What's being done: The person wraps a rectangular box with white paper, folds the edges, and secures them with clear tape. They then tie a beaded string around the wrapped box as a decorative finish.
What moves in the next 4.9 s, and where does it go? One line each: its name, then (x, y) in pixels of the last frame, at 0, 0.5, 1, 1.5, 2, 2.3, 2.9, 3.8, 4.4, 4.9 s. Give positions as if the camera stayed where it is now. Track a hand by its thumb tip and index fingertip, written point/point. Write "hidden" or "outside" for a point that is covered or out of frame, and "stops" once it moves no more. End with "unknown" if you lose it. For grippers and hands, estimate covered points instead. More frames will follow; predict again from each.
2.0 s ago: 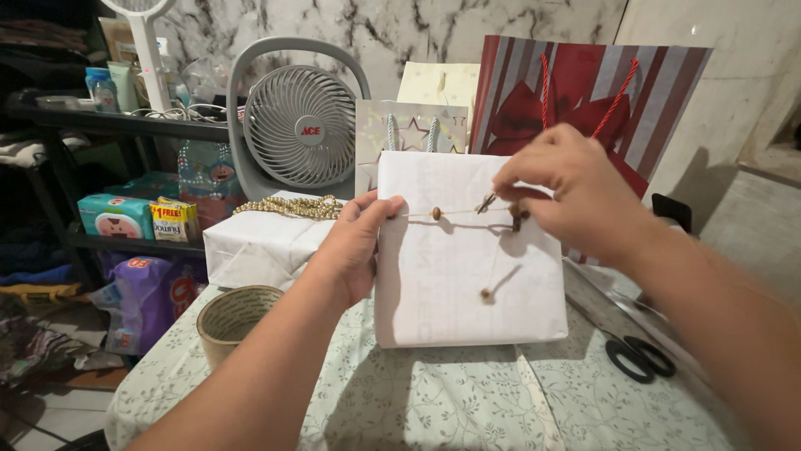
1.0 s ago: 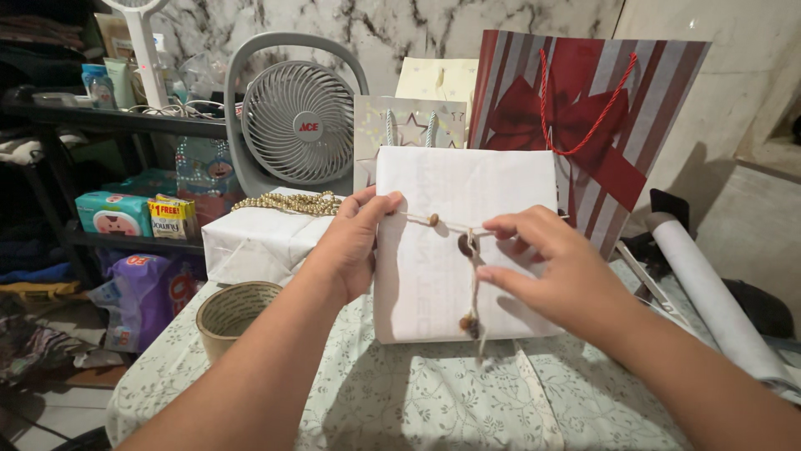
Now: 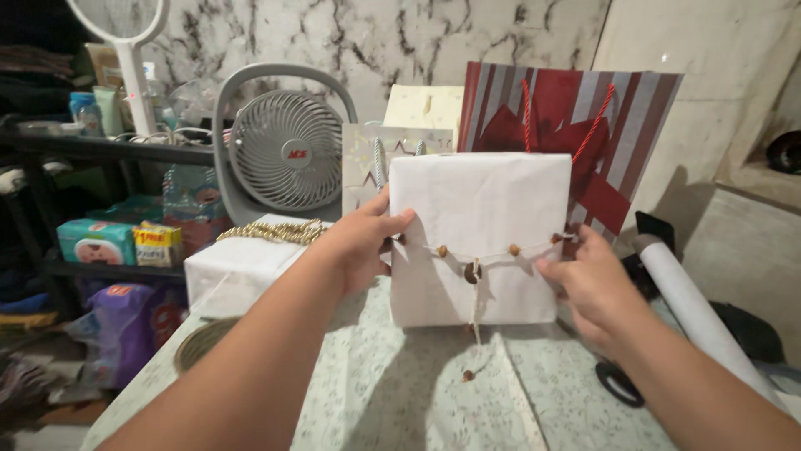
large square white-wrapped box: (478, 239) (493, 230) stops
string with wooden beads: (474, 266) (486, 258) stops
small white-wrapped box with gold beads: (250, 263) (250, 263) (250, 263) (250, 263) (284, 267) (275, 270) (336, 281) (348, 283) stops
left hand: (414, 213)/(411, 180) (438, 209)/(430, 170) (446, 213)/(435, 175) (430, 220)/(406, 185) (264, 197)/(258, 183) (228, 244)/(221, 249) (312, 262)/(300, 265) (331, 272)/(292, 244) (333, 270)/(297, 245) (329, 262)/(304, 245)
right hand: (540, 261)/(551, 227) (544, 249)/(553, 230) (548, 255)/(556, 235) (556, 248)/(595, 206) (382, 258)/(390, 243) (317, 263)/(329, 275) (364, 269)/(361, 274) (380, 279)/(383, 277) (381, 280)/(390, 277) (389, 270)/(394, 282)

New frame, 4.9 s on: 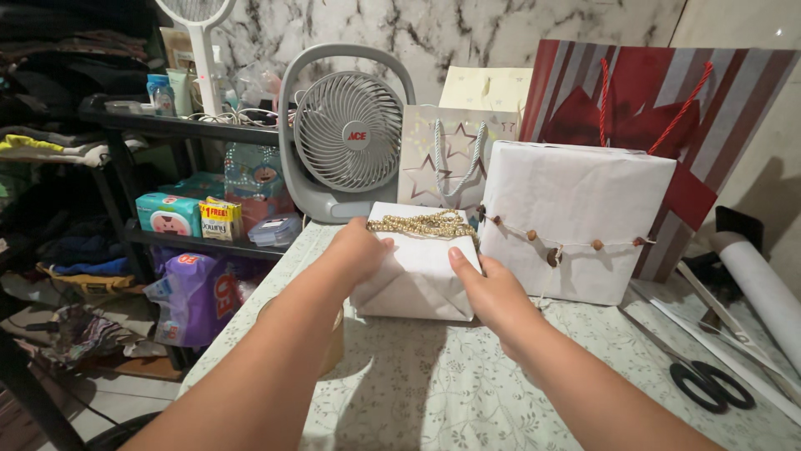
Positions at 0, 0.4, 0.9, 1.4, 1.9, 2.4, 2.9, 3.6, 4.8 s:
small white-wrapped box with gold beads: (416, 261) (416, 261) (446, 272) stops
left hand: (391, 243)/(366, 225) (387, 241)/(363, 227) (430, 236)/(421, 205) (491, 332)/(475, 250) (479, 335)/(476, 252) stops
right hand: (456, 252)/(456, 266) (456, 253)/(454, 268) (515, 278)/(521, 274) (567, 352)/(583, 319) (564, 356)/(580, 328) stops

